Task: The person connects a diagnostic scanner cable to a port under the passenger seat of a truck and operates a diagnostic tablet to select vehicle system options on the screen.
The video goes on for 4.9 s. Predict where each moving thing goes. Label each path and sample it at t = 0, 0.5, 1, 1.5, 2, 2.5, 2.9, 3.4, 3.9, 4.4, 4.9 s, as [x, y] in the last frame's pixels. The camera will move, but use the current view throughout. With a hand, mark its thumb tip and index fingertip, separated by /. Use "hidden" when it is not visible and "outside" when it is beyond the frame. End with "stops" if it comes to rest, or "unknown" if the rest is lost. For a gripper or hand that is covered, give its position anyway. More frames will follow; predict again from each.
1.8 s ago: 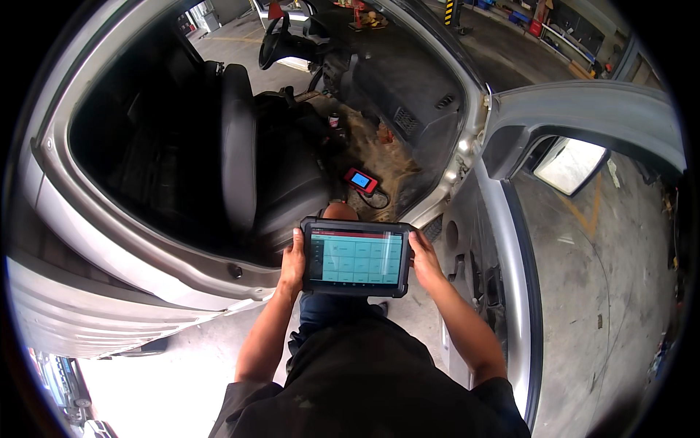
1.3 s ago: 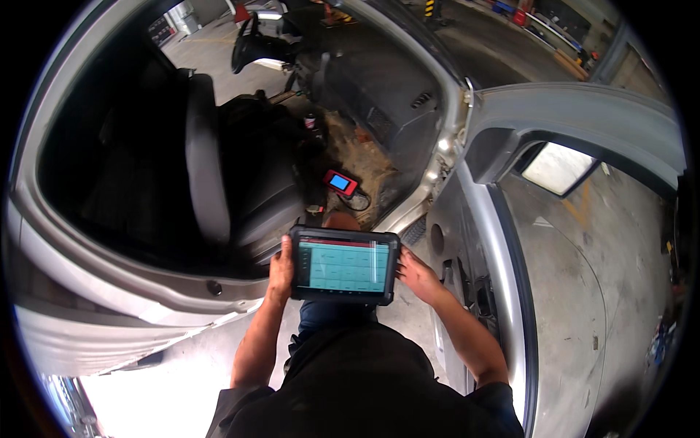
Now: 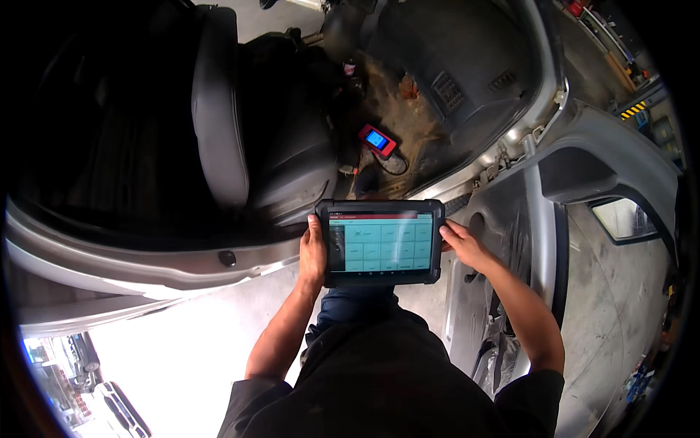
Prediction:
left hand: [310, 214]/[329, 226] [329, 235]/[312, 224] [392, 296]/[404, 279] [389, 291]/[405, 273] [391, 289]/[405, 274] [391, 288]/[404, 274] [393, 289]/[402, 275] [392, 289]/[402, 272] [372, 261]/[359, 244] [389, 280]/[385, 265] [390, 279]/[386, 264]

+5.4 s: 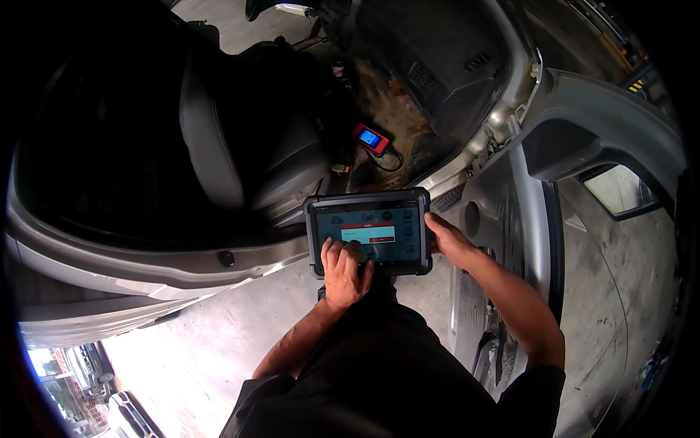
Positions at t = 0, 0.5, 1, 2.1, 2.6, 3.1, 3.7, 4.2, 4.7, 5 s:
black rugged diagnostic tablet: [367, 233] [369, 234] [369, 234] [378, 232] [378, 236] [383, 233] [375, 237] [375, 235] [372, 235] [368, 232]
left hand: [368, 262]/[361, 253] [343, 244]/[323, 231] [319, 233]/[298, 226] [312, 213]/[322, 219] [321, 195]/[331, 195] [326, 195]/[334, 190] [314, 197]/[329, 196] [314, 198]/[325, 206] [310, 199]/[326, 207] [304, 197]/[324, 206]
right hand: [428, 215]/[414, 220] [428, 214]/[414, 218] [428, 214]/[415, 217] [441, 194]/[432, 190] [437, 200]/[429, 194] [443, 196]/[440, 191] [431, 205]/[428, 190] [409, 236]/[428, 205] [398, 252]/[397, 224] [400, 254]/[400, 219]

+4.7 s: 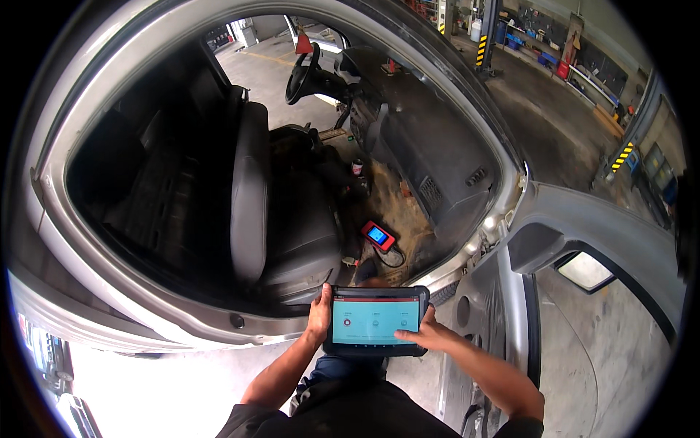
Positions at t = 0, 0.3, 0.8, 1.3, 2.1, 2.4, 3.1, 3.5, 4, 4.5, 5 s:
right hand: [397, 335]/[397, 313] [399, 337]/[400, 308] [399, 339]/[410, 300] [398, 340]/[401, 307] [397, 340]/[402, 304] [401, 341]/[409, 301] [401, 340]/[418, 300] [404, 342]/[412, 304] stops

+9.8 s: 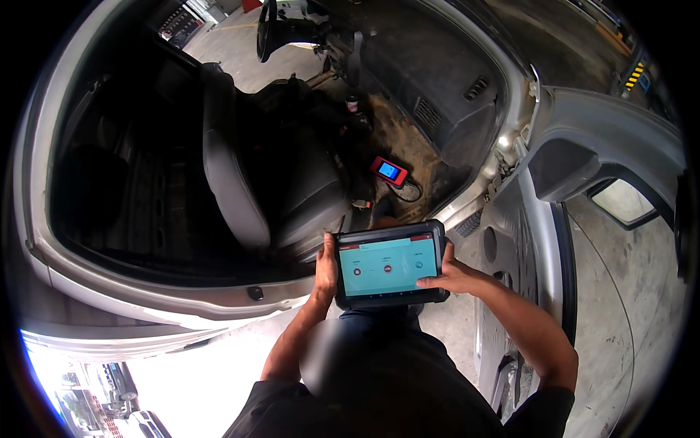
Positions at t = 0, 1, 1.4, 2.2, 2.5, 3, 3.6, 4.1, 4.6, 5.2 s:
right hand: [419, 286]/[426, 242] [420, 284]/[432, 237] [419, 287]/[428, 240] [428, 279]/[421, 251] [429, 275]/[422, 252] [428, 277]/[419, 254] [427, 278]/[421, 250] [424, 280]/[422, 252] [422, 284]/[432, 241] [421, 285]/[433, 240]

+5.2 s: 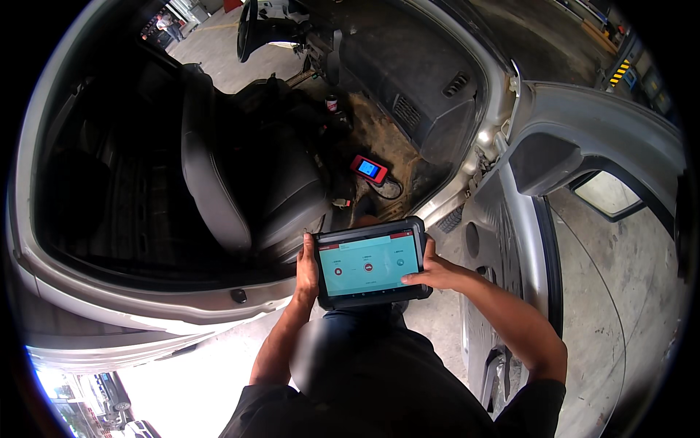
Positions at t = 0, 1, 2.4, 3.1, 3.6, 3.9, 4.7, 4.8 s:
right hand: [403, 283]/[413, 237] [408, 282]/[414, 238] [411, 277]/[405, 247] [410, 278]/[398, 257] [411, 277]/[400, 251] stops

